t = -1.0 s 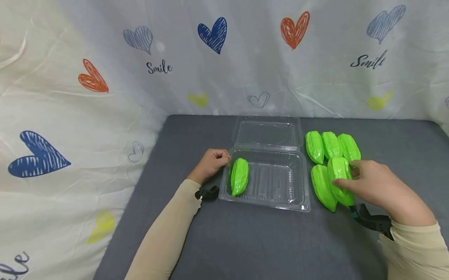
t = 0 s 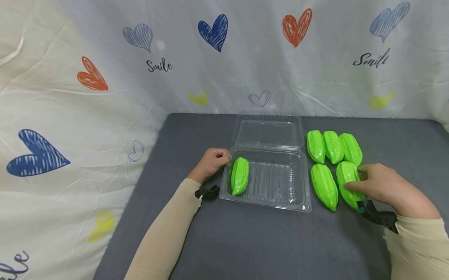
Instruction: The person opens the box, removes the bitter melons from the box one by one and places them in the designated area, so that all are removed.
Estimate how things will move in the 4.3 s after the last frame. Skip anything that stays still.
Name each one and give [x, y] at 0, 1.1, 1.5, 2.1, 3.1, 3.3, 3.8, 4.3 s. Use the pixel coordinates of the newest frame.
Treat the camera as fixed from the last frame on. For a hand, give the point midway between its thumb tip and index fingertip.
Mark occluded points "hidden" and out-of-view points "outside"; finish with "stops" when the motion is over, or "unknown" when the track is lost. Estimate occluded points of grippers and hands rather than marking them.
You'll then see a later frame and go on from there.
green bitter melon: [350, 185] [342, 186] [342, 186] [342, 186] [339, 188] stops
right hand: [352, 177] [344, 180] [345, 177] [346, 176] [339, 176] [330, 166] [304, 157] [286, 156]

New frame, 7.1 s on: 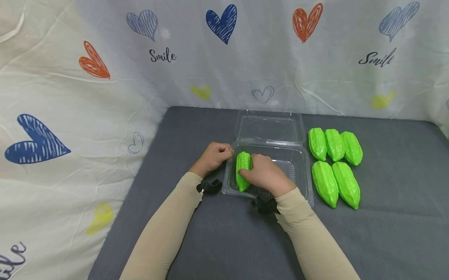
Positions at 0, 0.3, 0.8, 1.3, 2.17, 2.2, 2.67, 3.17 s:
green bitter melon: [243, 171] [246, 170] [254, 166] [265, 165] [293, 163] [294, 163] [310, 162] hidden
right hand: [243, 172] [246, 171] [253, 165] [264, 158] [295, 152] [296, 152] [314, 152] unknown

